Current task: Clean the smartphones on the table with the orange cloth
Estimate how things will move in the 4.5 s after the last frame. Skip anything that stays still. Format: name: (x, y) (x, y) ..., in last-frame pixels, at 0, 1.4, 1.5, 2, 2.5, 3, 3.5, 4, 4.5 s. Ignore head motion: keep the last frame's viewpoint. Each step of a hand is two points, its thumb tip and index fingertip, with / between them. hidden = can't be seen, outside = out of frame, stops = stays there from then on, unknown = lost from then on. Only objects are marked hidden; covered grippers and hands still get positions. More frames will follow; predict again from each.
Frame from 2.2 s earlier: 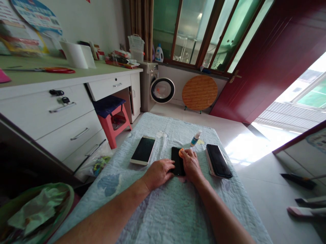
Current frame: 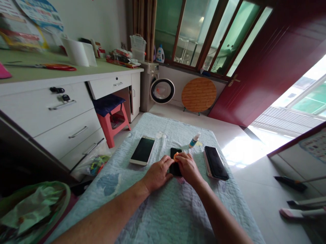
orange cloth: (176, 157) (184, 162) (185, 162) (187, 166) (180, 168) (183, 165) (180, 161) (173, 166) (181, 159)
silver iPhone with black screen: (176, 163) (176, 161) (176, 161) (176, 159) (168, 157) (172, 160) (170, 163) (171, 163) (175, 166)
left hand: (171, 174)/(177, 164) (171, 176)/(174, 166) (171, 176)/(174, 167) (179, 177)/(175, 162) (169, 167)/(168, 149) (175, 174)/(169, 151) (170, 179)/(166, 156) (173, 182)/(170, 160) (171, 183)/(174, 163)
right hand: (179, 160)/(173, 161) (187, 164)/(184, 164) (187, 164)/(184, 165) (187, 162)/(186, 163) (179, 164)/(178, 163) (184, 161)/(183, 161) (181, 164)/(179, 163) (176, 169)/(171, 168) (182, 160)/(179, 159)

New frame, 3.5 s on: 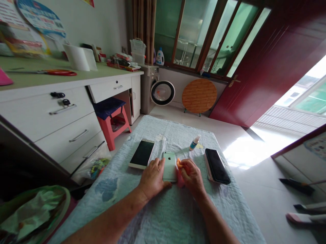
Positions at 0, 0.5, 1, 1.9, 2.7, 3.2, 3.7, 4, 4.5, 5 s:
orange cloth: (179, 165) (172, 170) (181, 163) (184, 163) (184, 176) (184, 175) (184, 164) (182, 170) (184, 169) (184, 167)
left hand: (170, 183)/(165, 160) (172, 186)/(170, 163) (170, 188)/(174, 167) (175, 187)/(173, 167) (180, 186)/(173, 169) stops
right hand: (181, 168)/(179, 167) (175, 173)/(170, 172) (182, 164)/(179, 162) (184, 164)/(182, 163) (185, 173)/(183, 177) (184, 169)/(183, 172) (183, 164)/(183, 160) (183, 171)/(182, 171) (187, 162)/(186, 162) (183, 167)/(182, 165)

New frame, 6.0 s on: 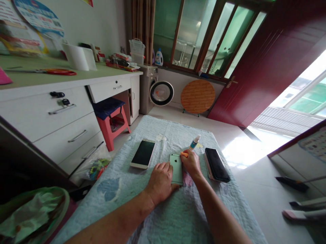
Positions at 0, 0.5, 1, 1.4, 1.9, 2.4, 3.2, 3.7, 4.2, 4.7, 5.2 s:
orange cloth: (184, 155) (185, 167) (186, 171) (184, 155) (186, 173) (186, 173) (174, 151) (178, 152) (177, 163) (181, 156) (171, 158)
right hand: (183, 155)/(182, 154) (185, 166)/(183, 165) (186, 170)/(184, 169) (183, 154)/(183, 155) (186, 171)/(184, 170) (185, 171)/(183, 170) (174, 153)/(172, 150) (178, 153)/(176, 151) (180, 166)/(175, 167) (182, 158)/(177, 156) (172, 158)/(168, 160)

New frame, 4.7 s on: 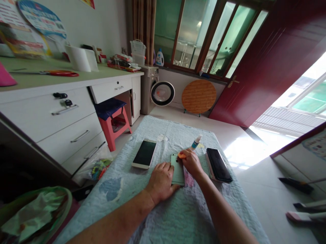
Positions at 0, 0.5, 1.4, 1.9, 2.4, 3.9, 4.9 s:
orange cloth: (182, 156) (173, 158) (173, 157) (174, 156) (170, 159) (170, 158) (172, 167)
left hand: (180, 186)/(175, 170) (180, 186)/(177, 167) (179, 186)/(176, 169) (175, 186)/(175, 171) (177, 186)/(174, 173) (177, 187)/(172, 174) (175, 185)/(169, 157)
right hand: (183, 158)/(179, 156) (173, 158)/(169, 160) (174, 157)/(173, 161) (175, 155)/(172, 158) (170, 159)/(168, 162) (171, 159)/(167, 159) (171, 170)/(169, 172)

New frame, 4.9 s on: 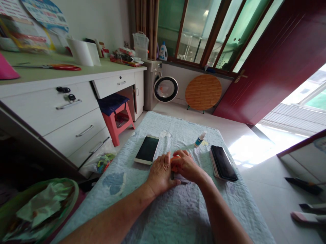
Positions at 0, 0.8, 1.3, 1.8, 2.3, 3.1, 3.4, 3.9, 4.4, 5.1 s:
orange cloth: (175, 163) (176, 152) (173, 161) (176, 148) (173, 163) (172, 168) (173, 158) (176, 148) (173, 162) (185, 149)
left hand: (178, 182)/(172, 153) (189, 198)/(194, 182) (194, 205)/(193, 185) (195, 207)/(191, 186) (193, 204)/(190, 185) (193, 205)/(190, 186) (192, 204)/(191, 187) (193, 205)/(191, 185) (189, 193)/(189, 190) (184, 182)/(185, 186)
right hand: (174, 166)/(172, 169) (177, 155)/(173, 157) (173, 164)/(171, 167) (176, 150)/(172, 152) (175, 167)/(172, 170) (176, 175)/(172, 180) (177, 161)/(171, 163) (178, 152)/(173, 154) (176, 165)/(171, 168) (186, 152)/(182, 152)

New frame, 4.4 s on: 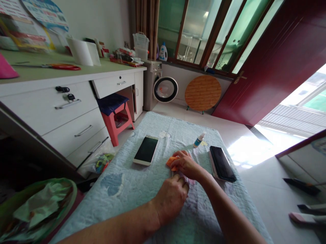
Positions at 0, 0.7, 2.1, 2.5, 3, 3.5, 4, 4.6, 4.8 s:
orange cloth: (172, 162) (184, 150) (178, 154) (177, 170) (179, 181) (177, 180) (180, 180) (176, 179) (183, 180)
left hand: (188, 194)/(187, 190) (183, 182)/(183, 187) (181, 183)/(175, 160) (180, 185)/(179, 161) (173, 172)/(179, 165) (174, 173)/(180, 165) (172, 172)/(179, 165) (173, 171)/(180, 164) (174, 175)/(179, 164)
right hand: (174, 166)/(170, 169) (185, 153)/(181, 152) (178, 155)/(176, 159) (177, 178)/(175, 181) (180, 182)/(181, 181) (178, 180)/(178, 180) (182, 181)/(180, 180) (177, 179)/(176, 179) (184, 182)/(184, 182)

